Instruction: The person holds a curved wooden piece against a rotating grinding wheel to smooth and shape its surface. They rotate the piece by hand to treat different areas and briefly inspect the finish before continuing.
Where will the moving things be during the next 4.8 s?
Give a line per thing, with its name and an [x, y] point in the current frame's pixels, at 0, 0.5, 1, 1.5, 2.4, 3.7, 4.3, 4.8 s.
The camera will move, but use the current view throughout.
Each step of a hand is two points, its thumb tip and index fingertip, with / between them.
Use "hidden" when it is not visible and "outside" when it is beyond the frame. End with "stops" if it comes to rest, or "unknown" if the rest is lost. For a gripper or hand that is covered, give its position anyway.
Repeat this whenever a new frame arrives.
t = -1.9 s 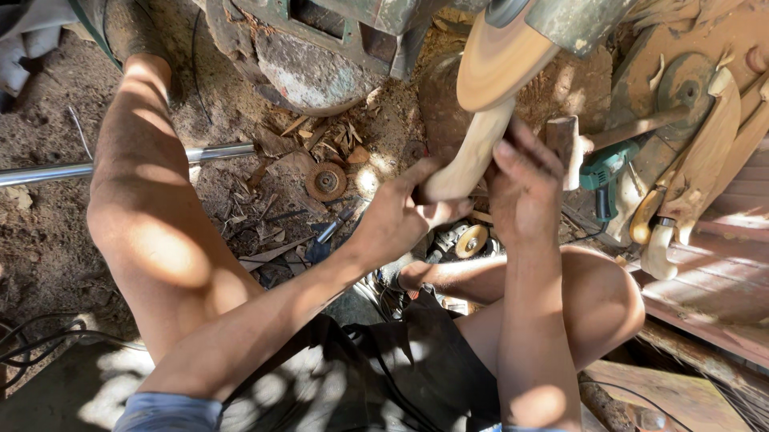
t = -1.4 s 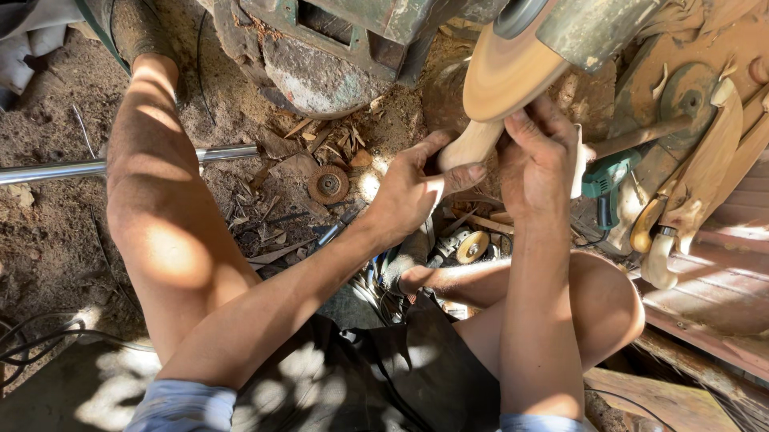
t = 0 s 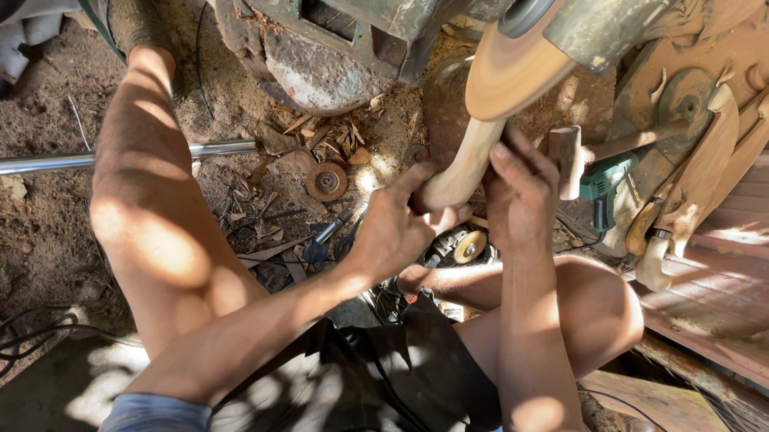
curved wooden handle with metal ferrule: [471, 156] [473, 139] [489, 141] [481, 132] [481, 132] [482, 135] [484, 141] [492, 131]
left hand: [465, 213]/[443, 173] [470, 181]/[454, 151] [479, 192]/[464, 155] [477, 165]/[459, 136] [480, 167]/[466, 117] [482, 174]/[459, 129] [472, 214]/[479, 163] [482, 195]/[483, 155]
right hand: [502, 149]/[498, 115] [510, 121]/[508, 86] [520, 128]/[516, 93] [518, 109]/[520, 74] [523, 106]/[513, 75] [515, 112]/[510, 85] [513, 134]/[504, 104] [530, 102]/[517, 76]

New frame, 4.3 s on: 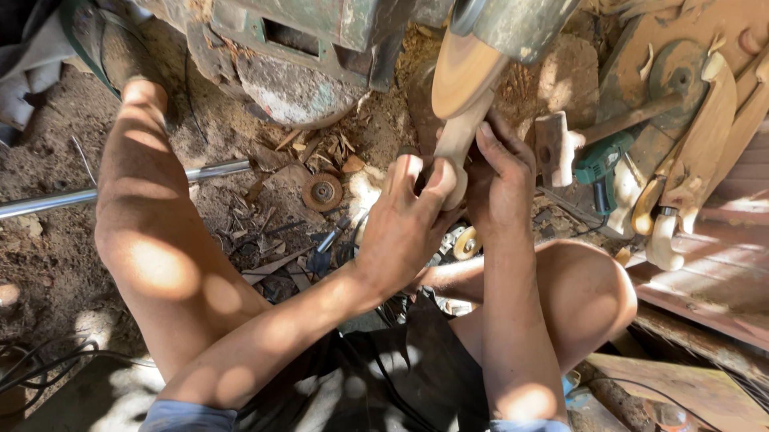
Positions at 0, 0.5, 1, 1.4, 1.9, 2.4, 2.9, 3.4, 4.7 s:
curved wooden handle with metal ferrule: [457, 139] [462, 129] [452, 135] [452, 143] [452, 138] [453, 136] [452, 135] [452, 143] [470, 175]
left hand: [451, 212]/[449, 162] [458, 193]/[452, 154] [453, 195]/[432, 169] [448, 218]/[436, 190] [455, 187]/[431, 159] [449, 189]/[429, 153] [448, 182]/[425, 154] [441, 189]/[421, 150] [427, 250]/[445, 247]
right hand: [486, 130]/[477, 100] [498, 97]/[486, 73] [478, 109]/[473, 88] [482, 134]/[472, 106] [483, 109]/[483, 79] [487, 118]/[477, 85] [484, 110]/[480, 81] [487, 113]/[479, 80] [512, 189]/[506, 135]

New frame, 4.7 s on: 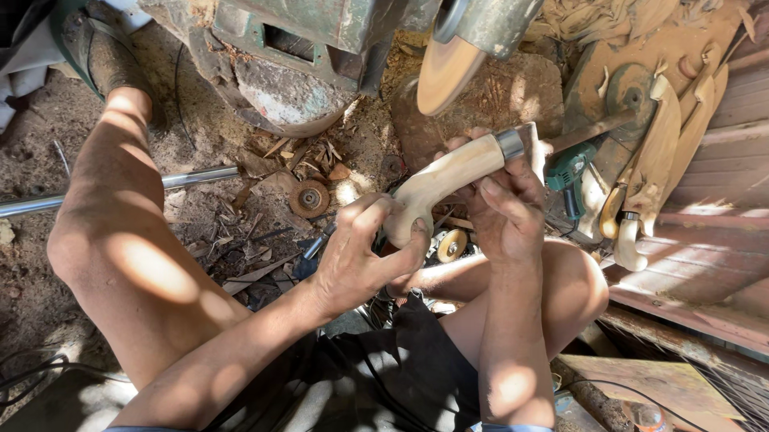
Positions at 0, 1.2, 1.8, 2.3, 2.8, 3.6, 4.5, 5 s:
curved wooden handle with metal ferrule: [451, 174] [108, 19] outside [167, 138] [209, 194] [146, 73] [170, 45] [176, 43]
green bench grinder with sanding disc and drum: [334, 22] outside outside [400, 48] outside stops
left hand: [410, 246]/[427, 240] [129, 10]/[169, 21] outside [192, 131]/[184, 125] [172, 194]/[201, 174] [55, 56]/[129, 29] [79, 28]/[128, 5] [76, 14]/outside
right hand: [488, 187]/[483, 139] [394, 95]/[412, 93] [460, 83]/[472, 60] [444, 103]/[447, 100] [235, 146]/[237, 146] [220, 107]/[184, 117] [243, 97]/[213, 90] [246, 93]/[226, 90]

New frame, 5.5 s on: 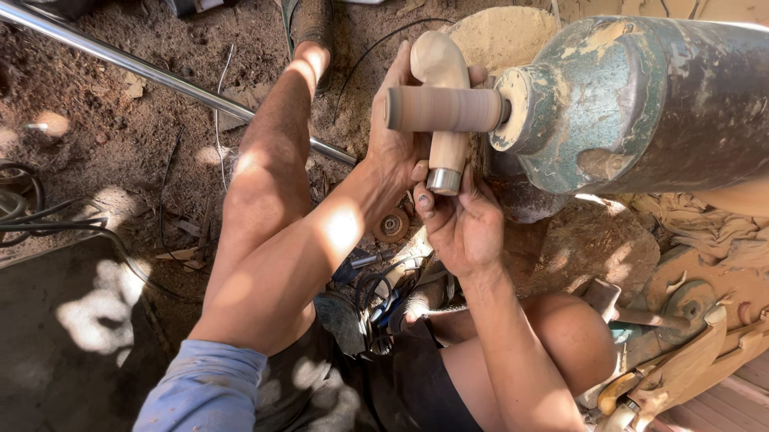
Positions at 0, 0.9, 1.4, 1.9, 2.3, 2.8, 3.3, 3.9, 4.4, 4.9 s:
curved wooden handle with metal ferrule: [447, 110] [452, 108] [457, 82] [457, 83] [458, 66] [450, 133] [458, 76] [461, 76] [463, 84] [454, 106]
left hand: [404, 42]/[469, 61] [412, 42]/[474, 60] [410, 28]/[455, 31] [408, 27]/[452, 34] [409, 3]/[458, 9] [408, 55]/[446, 63] [418, 7]/[460, 27] [419, 14]/[460, 27] [424, 20]/[468, 38] [413, 45]/[460, 53]
right hand: [472, 171]/[439, 153] [465, 176]/[440, 157] [462, 161]/[444, 135] [461, 164]/[448, 133] [465, 138]/[451, 123] [465, 186]/[432, 178] [465, 149]/[449, 127] [467, 151]/[452, 126] [472, 158]/[449, 143] [471, 167]/[437, 157]

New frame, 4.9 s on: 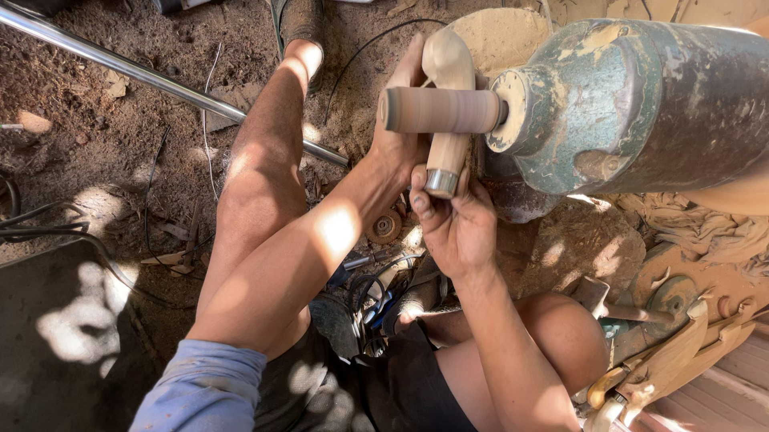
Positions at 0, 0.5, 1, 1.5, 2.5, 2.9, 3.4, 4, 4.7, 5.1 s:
curved wooden handle with metal ferrule: [452, 110] [452, 73] [457, 74] [462, 85] [457, 69] [462, 79] [458, 72] [454, 137] [459, 63] [456, 107]
left hand: [410, 49]/[457, 57] outside/[455, 9] [423, 2]/[462, 31] [438, 20]/[452, 14] [426, 6]/[457, 23] [430, 22]/[457, 31] outside/[459, 8] [429, 71]/[455, 73] outside/[459, 9] [428, 42]/[459, 48]
right hand: [469, 172]/[435, 162] [461, 148]/[445, 129] [467, 150]/[447, 131] [466, 164]/[451, 139] [465, 146]/[444, 129] [465, 166]/[448, 141] [467, 153]/[447, 136] [459, 198]/[434, 187] [466, 144]/[454, 135] [461, 178]/[438, 159]

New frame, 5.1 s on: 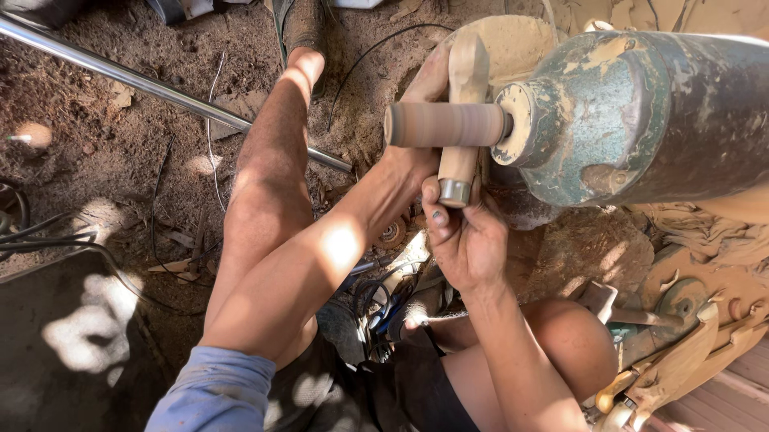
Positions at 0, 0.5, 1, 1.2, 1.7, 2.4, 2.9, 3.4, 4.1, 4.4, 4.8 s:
curved wooden handle with metal ferrule: [464, 118] [465, 82] [466, 130] [467, 111] [467, 80] [465, 91] [465, 137] [467, 82] [457, 100] [462, 86] [462, 84]
left hand: [435, 52]/[466, 57] [427, 27]/[464, 37] [441, 72]/[463, 69] [444, 64]/[462, 56] [447, 21]/[463, 21] [447, 29]/[463, 32] [441, 80]/[457, 73] [443, 27]/[461, 30] [443, 51]/[468, 54] [442, 42]/[466, 48] [443, 39]/[469, 46]
right hand: [469, 189]/[446, 169] [475, 157]/[455, 138] [480, 191]/[447, 177] [474, 189]/[450, 168] [476, 159]/[460, 142] [474, 174]/[459, 142] [471, 205]/[448, 189] [474, 159]/[455, 137] [470, 172]/[447, 156] [475, 162]/[457, 140] [475, 163]/[459, 144]

